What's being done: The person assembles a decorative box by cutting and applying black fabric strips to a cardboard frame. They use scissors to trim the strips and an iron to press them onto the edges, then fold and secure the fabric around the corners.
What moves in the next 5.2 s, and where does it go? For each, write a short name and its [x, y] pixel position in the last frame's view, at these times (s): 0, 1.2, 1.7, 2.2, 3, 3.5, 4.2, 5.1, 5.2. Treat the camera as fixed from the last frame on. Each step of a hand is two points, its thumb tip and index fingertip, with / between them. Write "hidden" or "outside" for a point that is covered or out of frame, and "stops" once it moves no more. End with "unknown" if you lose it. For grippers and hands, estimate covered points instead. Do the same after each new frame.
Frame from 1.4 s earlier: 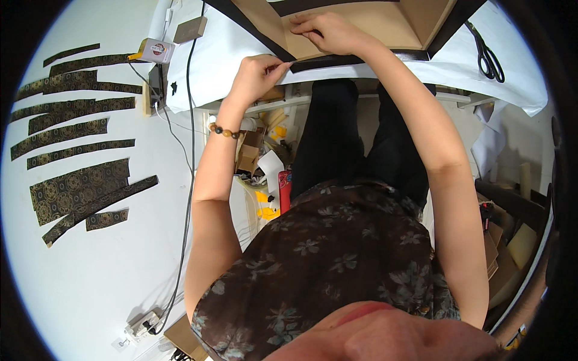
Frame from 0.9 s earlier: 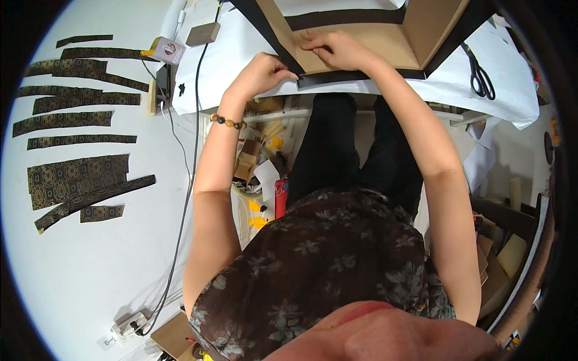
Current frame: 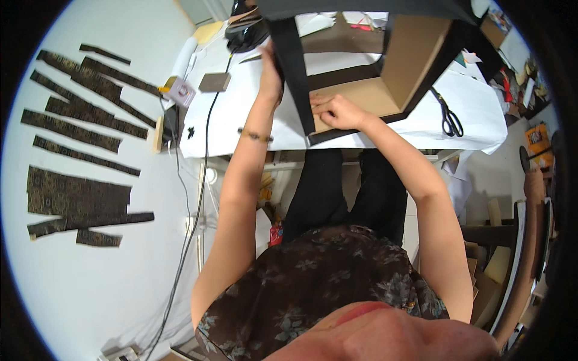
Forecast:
cardboard box frame covered in black fabric: [357, 63] [342, 39] [342, 39] [334, 44] [322, 61] [320, 64] [320, 72] [308, 59] [310, 58]
black and copper cordless iron: [242, 11] outside outside [446, 84] [409, 87] [405, 92] [419, 115] [398, 80] [401, 77]
left hand: [261, 48]/[279, 39] outside unknown
right hand: [326, 115]/[310, 111] [455, 95]/[452, 76] unknown

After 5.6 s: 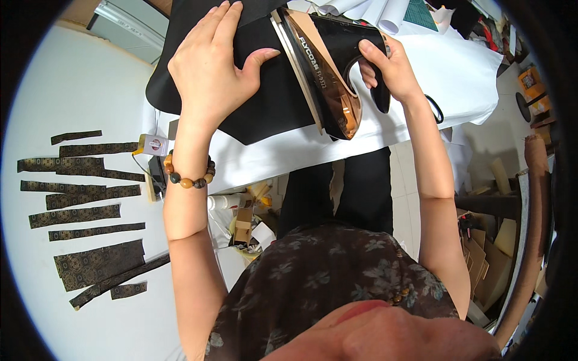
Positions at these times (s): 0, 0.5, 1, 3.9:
cardboard box frame covered in black fabric: [248, 72] [247, 76] [243, 90] [201, 62]
black and copper cordless iron: [331, 70] [328, 80] [344, 99] [105, 112]
left hand: [271, 43]/[253, 1] [263, 44]/[238, 0] [265, 43]/[240, 1] [295, 34]/[249, 6]
right hand: [360, 43]/[363, 55] [350, 50]/[358, 65] [348, 61]/[357, 74] [86, 99]/[78, 91]

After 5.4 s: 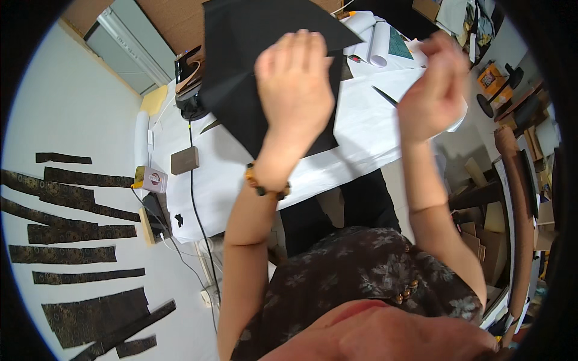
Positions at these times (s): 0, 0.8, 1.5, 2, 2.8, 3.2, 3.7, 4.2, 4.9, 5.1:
cardboard box frame covered in black fabric: [271, 72] [324, 57] [317, 62] [303, 80] [297, 92] [302, 88] [298, 91] [294, 89] [307, 90] [304, 88]
left hand: [325, 59]/[321, 37] [307, 58]/[301, 39] [304, 56]/[299, 39] [302, 52]/[301, 38] [310, 50]/[305, 44] [302, 52]/[300, 42] [300, 52]/[296, 42] [301, 51]/[292, 51] [286, 48]/[271, 42] [284, 47]/[267, 45]
right hand: [442, 58]/[435, 39] [322, 70]/[323, 63] [317, 86]/[321, 71] [315, 119]/[314, 105] [318, 144]/[318, 128] [318, 152]/[325, 133] [319, 150]/[324, 127] [318, 154]/[323, 132] [318, 158]/[320, 148] [317, 157]/[318, 150]

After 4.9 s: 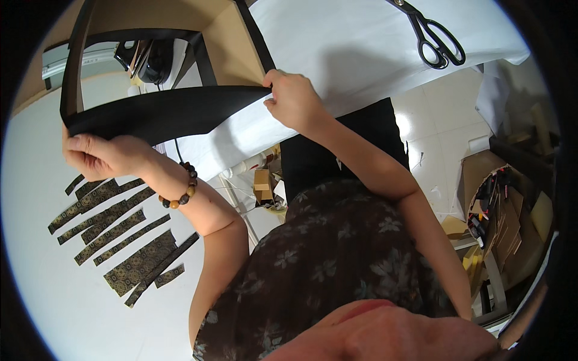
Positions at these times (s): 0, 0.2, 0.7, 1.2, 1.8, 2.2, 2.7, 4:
cardboard box frame covered in black fabric: [172, 63] [171, 60] [162, 74] [162, 75] [171, 104] [177, 106] [174, 105] [194, 70]
left hand: [68, 143]/[72, 120] [67, 146]/[73, 125] [72, 160]/[79, 140] [74, 159]/[84, 144] [90, 209]/[78, 177] [217, 145]/[179, 134] [217, 138]/[203, 122] [164, 153]/[147, 142]
right hand: [270, 99]/[270, 86] [272, 95]/[271, 86] [256, 109]/[251, 93] [244, 108]/[242, 96] [223, 128]/[218, 128] [224, 128]/[223, 127] [219, 126]/[222, 125] [189, 110]/[183, 99]

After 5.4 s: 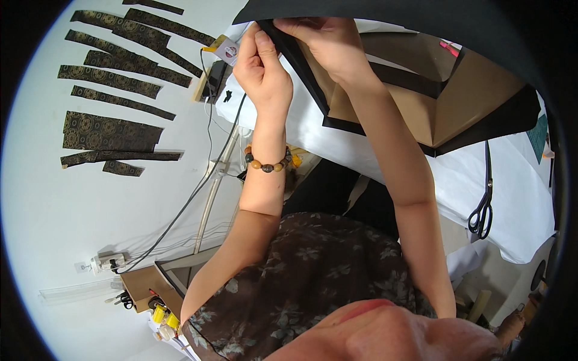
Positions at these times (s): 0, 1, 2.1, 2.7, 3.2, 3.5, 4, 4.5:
cardboard box frame covered in black fabric: [397, 72] [402, 68] [397, 76] [402, 75] [416, 72] [421, 67] [425, 79] [423, 84]
left hand: [263, 34]/[269, 24] [287, 33]/[285, 42] [307, 54]/[303, 51] [320, 71]/[312, 56] [327, 83]/[322, 70] [333, 88]/[325, 71] [335, 96]/[330, 83] [336, 103]/[332, 104]
right hand: [277, 17]/[279, 15] [320, 2]/outside [310, 21]/[316, 8] [317, 21]/[317, 15] [327, 21]/[326, 9] [333, 22]/[329, 9] [327, 20]/[325, 9] [324, 21]/[323, 8]

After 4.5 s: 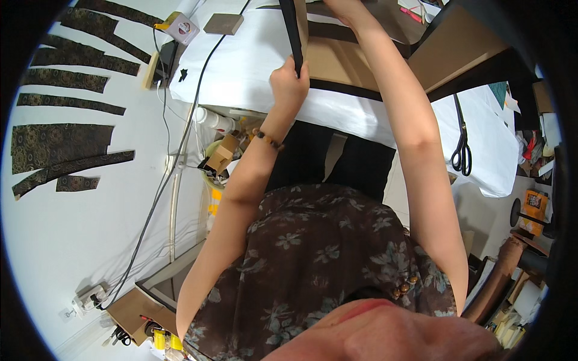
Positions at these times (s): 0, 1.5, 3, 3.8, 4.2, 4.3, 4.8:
cardboard box frame covered in black fabric: [397, 41] [371, 44] [373, 43] [381, 46] [380, 45] [379, 45] [384, 41]
left hand: [307, 64]/[302, 65] [280, 58]/[286, 52] [269, 47]/[296, 43] [267, 40]/[295, 39] [310, 69]/[304, 50] [313, 66]/[308, 47] [286, 49]/[299, 37]
right hand: outside [320, 55]/[316, 39] [297, 92]/[308, 49] [330, 81]/[334, 48] [412, 119]/[410, 113] [394, 108]/[390, 98] [312, 87]/[322, 39]

